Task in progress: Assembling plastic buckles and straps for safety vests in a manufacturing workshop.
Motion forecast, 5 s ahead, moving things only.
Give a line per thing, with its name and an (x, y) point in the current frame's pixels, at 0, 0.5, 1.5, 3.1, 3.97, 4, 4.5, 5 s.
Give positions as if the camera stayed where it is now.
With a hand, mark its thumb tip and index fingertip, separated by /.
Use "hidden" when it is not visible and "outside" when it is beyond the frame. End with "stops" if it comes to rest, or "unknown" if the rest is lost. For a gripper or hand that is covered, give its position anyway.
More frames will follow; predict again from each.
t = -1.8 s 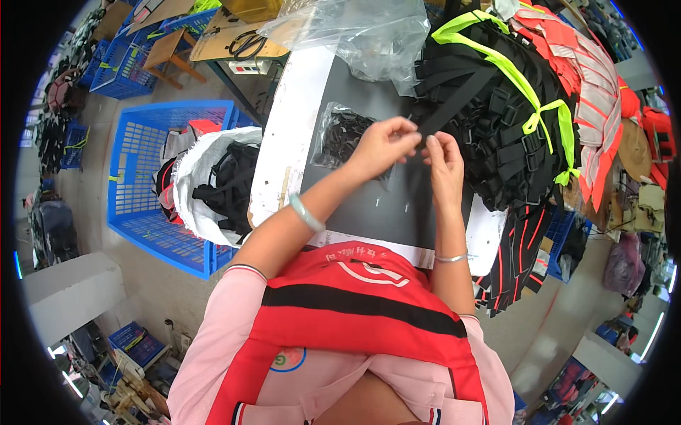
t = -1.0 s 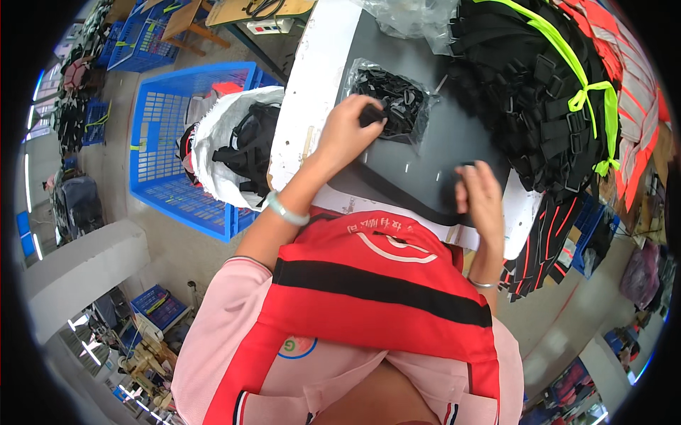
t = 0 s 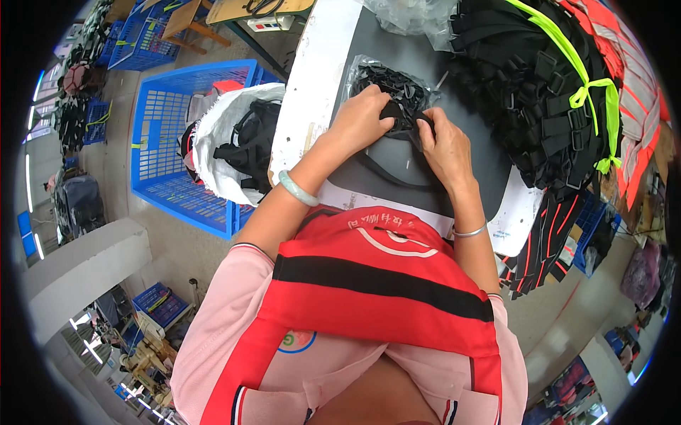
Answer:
black webbing strap with slider: (396, 181) (391, 178) (404, 205) (401, 206) (401, 200) (401, 199) (403, 202) (406, 216)
small black plastic buckle: (419, 115) (400, 108) (400, 126) (405, 156) hidden hidden hidden hidden
left hand: (389, 117)/(386, 104) (391, 114)/(387, 105) (393, 124)/(395, 121) (397, 151)/(404, 144) (411, 159)/(413, 156) (411, 158)/(413, 156) (413, 155)/(414, 155) (400, 168)/(400, 167)
right hand: (423, 122)/(428, 117) (412, 116)/(416, 110) (417, 137)/(420, 139) (419, 161)/(426, 162) (417, 156)/(421, 152) (415, 156)/(420, 152) (412, 169)/(423, 156) (435, 174)/(429, 176)

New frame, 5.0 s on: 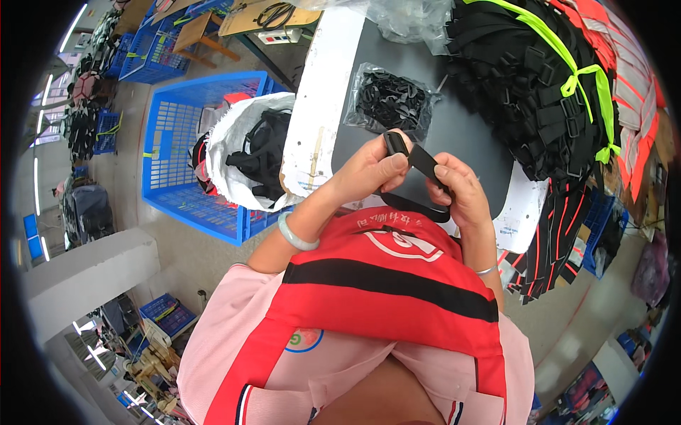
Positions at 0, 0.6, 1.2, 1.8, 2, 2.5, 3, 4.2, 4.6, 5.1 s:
black webbing strap with slider: (413, 206) (415, 197) (427, 202) (465, 168) (454, 180) (423, 191) (437, 171) (229, 146) hidden hidden
left hand: (404, 156)/(405, 159) (424, 177)/(409, 161) (425, 193)/(415, 173) (412, 179)/(414, 155) (424, 183)/(427, 157) (415, 182)/(425, 159) (415, 179)/(419, 161) (195, 132)/(198, 130) (155, 352)/(163, 364) (273, 366)/(296, 382)
right hand: (439, 166)/(433, 169) (423, 169)/(420, 175) (446, 155)/(433, 150) (598, 186)/(598, 179) (517, 155)/(513, 163) (437, 163)/(441, 161) (429, 184)/(435, 167) (437, 158)/(432, 145) (445, 148)/(440, 141) (489, 74)/(481, 64)

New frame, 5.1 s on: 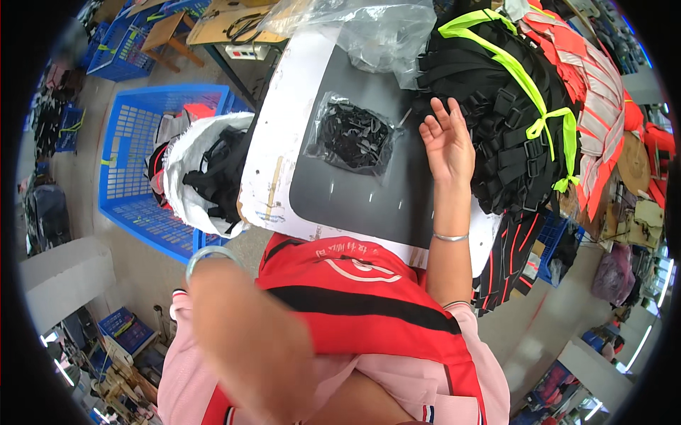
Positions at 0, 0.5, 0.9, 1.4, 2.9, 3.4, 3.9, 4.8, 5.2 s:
black webbing strap with slider: hidden hidden (435, 130) (394, 184) (369, 236) (366, 236) (363, 235) stops
small black plastic buckle: hidden hidden hidden hidden (371, 185) (373, 181) (374, 191) (377, 203) (380, 196)
left hand: (263, 414)/outside (389, 199)/(386, 197) (392, 148)/(395, 140) (256, 181)/(260, 177) (369, 177)/(369, 175) (366, 174)/(370, 175) (368, 191)/(373, 186) (377, 201)/(378, 196) (376, 199)/(378, 188)
right hand: (458, 112)/(449, 100) (466, 79)/(450, 80) (394, 149)/(393, 146) (543, 182)/(539, 168) (383, 179)/(381, 185) (373, 194)/(379, 190) (390, 194)/(391, 191) (387, 202)/(393, 203) (388, 200)/(395, 202)

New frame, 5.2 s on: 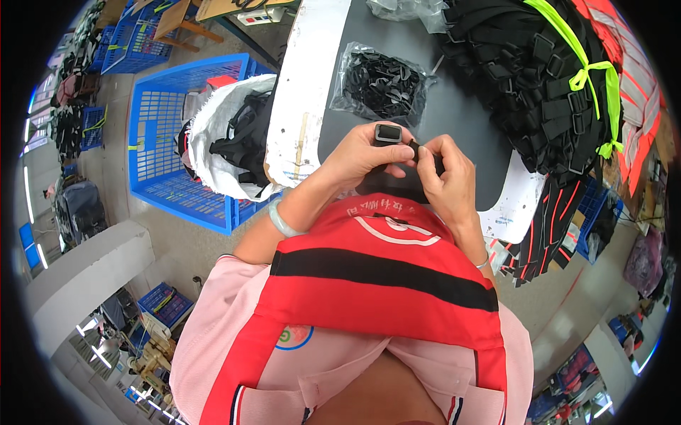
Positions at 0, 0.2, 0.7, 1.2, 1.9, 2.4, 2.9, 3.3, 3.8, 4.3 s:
black webbing strap with slider: (394, 187) (398, 191) (406, 190) (401, 190) (401, 178) (415, 188) (460, 145) (421, 181) (416, 184) (401, 175)
left hand: (409, 152)/(410, 140) (412, 151)/(413, 142) (419, 161)/(417, 148) (403, 131)/(404, 141) (366, 112)/(417, 124) (424, 160)/(425, 132) (403, 173)/(406, 146) (406, 173)/(416, 145) (403, 190)/(406, 166) (414, 180)/(401, 163)
right hand: (422, 152)/(429, 155) (427, 149)/(435, 153) (422, 157)/(425, 160) (421, 145)/(426, 150) (408, 147)/(405, 153) (431, 134)/(419, 129) (577, 175)/(579, 157) (434, 154)/(442, 163) (422, 171)/(434, 179) (431, 138)/(417, 154)

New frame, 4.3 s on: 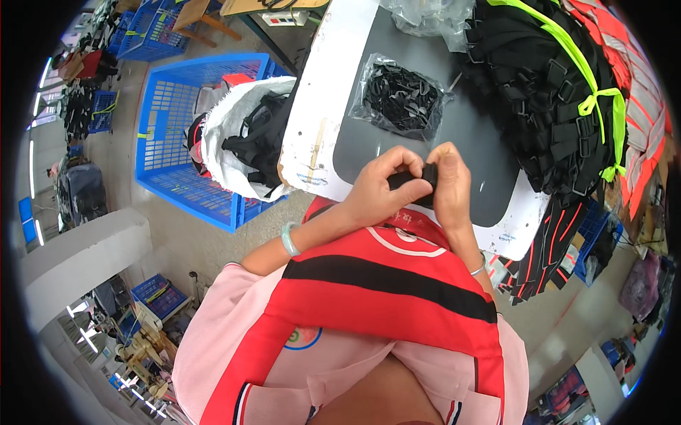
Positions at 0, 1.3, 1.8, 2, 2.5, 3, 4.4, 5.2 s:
black webbing strap with slider: hidden (472, 116) (434, 172) (444, 154) (412, 199) stops
small black plastic buckle: hidden hidden hidden hidden hidden (411, 117) (415, 138) (425, 141)
left hand: (427, 191)/(415, 174) (411, 151)/(418, 130) (368, 182)/(371, 181) (312, 139)/(314, 135) (411, 125)/(400, 117) (409, 127)/(404, 113) (411, 131)/(420, 130) (421, 144)/(422, 145)
right hand: (447, 152)/(431, 167) (404, 175)/(400, 155) (548, 165)/(527, 168) (623, 193)/(621, 187) (462, 158)/(449, 170) (454, 146)/(435, 155) (437, 146)/(443, 146) (432, 151)/(434, 147)

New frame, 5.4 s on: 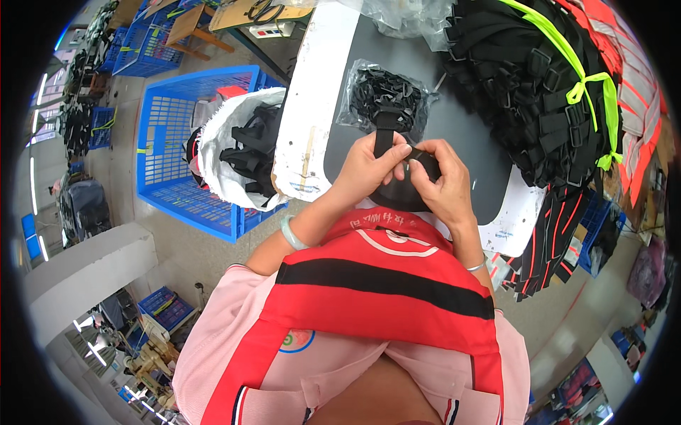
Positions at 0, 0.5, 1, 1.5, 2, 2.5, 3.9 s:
black webbing strap with slider: (398, 200) (406, 202) (417, 200) (464, 173) (422, 195) (413, 191) hidden
left hand: (408, 150)/(407, 153) (394, 137)/(417, 125) (421, 169)/(427, 140) (405, 172)/(410, 150) (409, 188)/(418, 166) (399, 194)/(413, 175) (239, 145)/(234, 145)
right hand: (417, 159)/(422, 151) (419, 149)/(418, 162) (440, 155)/(427, 141) (580, 179)/(570, 176) (439, 167)/(440, 179) (429, 179)/(432, 188) (492, 94)/(483, 91)

